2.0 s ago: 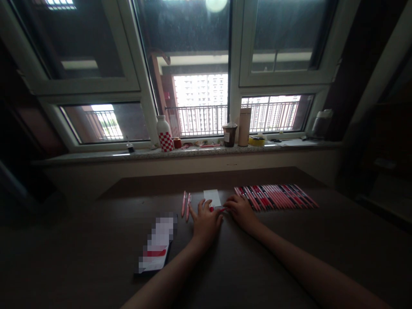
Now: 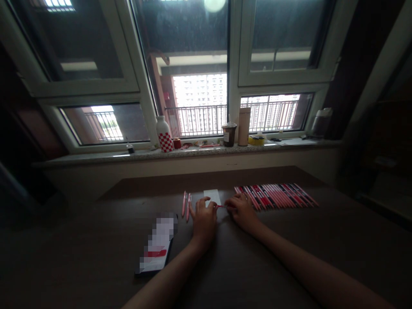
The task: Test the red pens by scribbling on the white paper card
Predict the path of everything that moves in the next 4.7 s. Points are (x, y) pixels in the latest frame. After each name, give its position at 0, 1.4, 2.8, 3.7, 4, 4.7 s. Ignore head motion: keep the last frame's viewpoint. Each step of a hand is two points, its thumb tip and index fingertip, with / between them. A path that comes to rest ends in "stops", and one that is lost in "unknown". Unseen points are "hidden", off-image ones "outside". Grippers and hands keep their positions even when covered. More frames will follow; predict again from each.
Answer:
left hand: (215, 206)/(217, 206) (220, 213)/(219, 212) stops

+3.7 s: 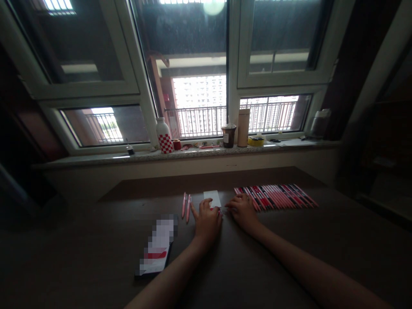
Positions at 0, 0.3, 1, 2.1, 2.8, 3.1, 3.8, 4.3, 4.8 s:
left hand: (220, 213)/(219, 211) (220, 213)/(219, 212) (219, 214)/(215, 205) (216, 218)/(204, 210) (216, 218)/(204, 210) (215, 218)/(204, 211) (221, 220)/(222, 208) (223, 222)/(225, 215) (223, 223)/(226, 216)
right hand: (230, 208)/(225, 207) (229, 207)/(227, 206) (228, 209)/(223, 207) (233, 210)/(226, 203) (224, 214)/(221, 209) (223, 214)/(221, 210) (229, 207)/(225, 203) stops

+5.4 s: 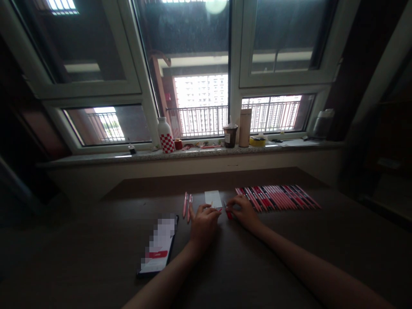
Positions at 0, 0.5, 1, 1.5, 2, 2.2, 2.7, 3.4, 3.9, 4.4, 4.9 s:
red pen cap: (229, 214) (229, 213) (229, 214) (228, 213) (228, 212) (228, 212) (229, 208) (228, 207) (227, 205) (224, 208) (228, 205)
left hand: (218, 215)/(223, 216) (214, 213)/(222, 210) (215, 213)/(221, 209) (216, 212)/(219, 213) (216, 212)/(219, 213) (214, 212)/(217, 212) (212, 212)/(214, 211) (210, 212)/(212, 209) (212, 211)/(215, 211) (214, 212)/(216, 212) (213, 212)/(213, 208)

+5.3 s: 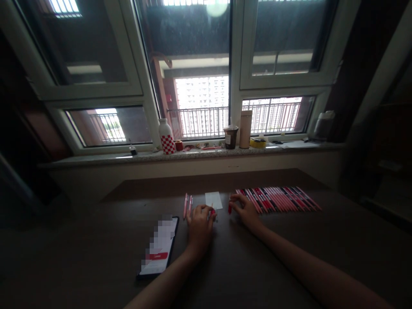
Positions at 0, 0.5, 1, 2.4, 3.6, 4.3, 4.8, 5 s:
left hand: (213, 214)/(214, 210) (218, 218)/(215, 207) (218, 218)/(217, 206) (218, 216)/(216, 201) (208, 214)/(214, 208) (210, 213)/(215, 212) (213, 213)/(213, 205) (211, 212)/(212, 208)
right hand: (231, 203)/(231, 199) (230, 206)/(227, 203) (230, 204)/(228, 201) (231, 205)/(227, 201) (228, 209)/(223, 205) (226, 212)/(221, 210) stops

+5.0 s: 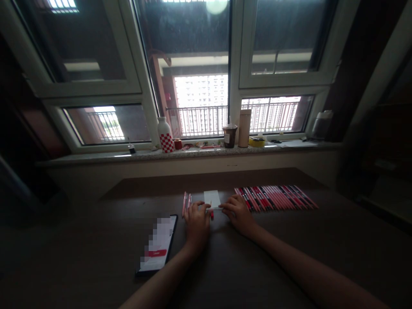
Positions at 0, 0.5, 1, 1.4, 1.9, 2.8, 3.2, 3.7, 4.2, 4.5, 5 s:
clear pen barrel: (216, 209) (216, 208) (217, 208) (216, 209) (216, 209) (217, 209) (228, 201) (227, 201) (225, 203) (222, 205) (220, 207)
red rubber pen grip: (212, 215) (212, 215) (212, 215) (212, 215) (212, 215) (212, 215) (211, 212) (212, 210) (208, 206) (209, 206) (211, 208)
right hand: (223, 210)/(219, 207) (224, 209)/(219, 207) (224, 210)/(219, 207) (224, 210)/(219, 207) (223, 210)/(219, 207) (223, 211)/(219, 210) (230, 203)/(228, 201) (230, 203)/(228, 202) (230, 204)/(227, 204) (230, 205)/(226, 204) (228, 207)/(223, 206)

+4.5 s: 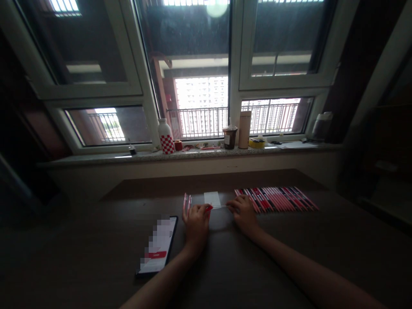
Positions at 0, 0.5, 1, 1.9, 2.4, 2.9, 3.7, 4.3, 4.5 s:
clear pen barrel: (223, 206) (220, 209) (220, 210) (226, 204) (226, 204) (227, 203) stops
red rubber pen grip: (209, 208) (212, 209) (214, 210) (218, 203) (218, 204) (219, 203) (224, 201) stops
left hand: (207, 212)/(210, 206) (209, 211)/(214, 209) (211, 213)/(216, 210) (207, 218)/(206, 218) (205, 219)/(205, 218) (205, 221)/(205, 219) (202, 214)/(204, 213) stops

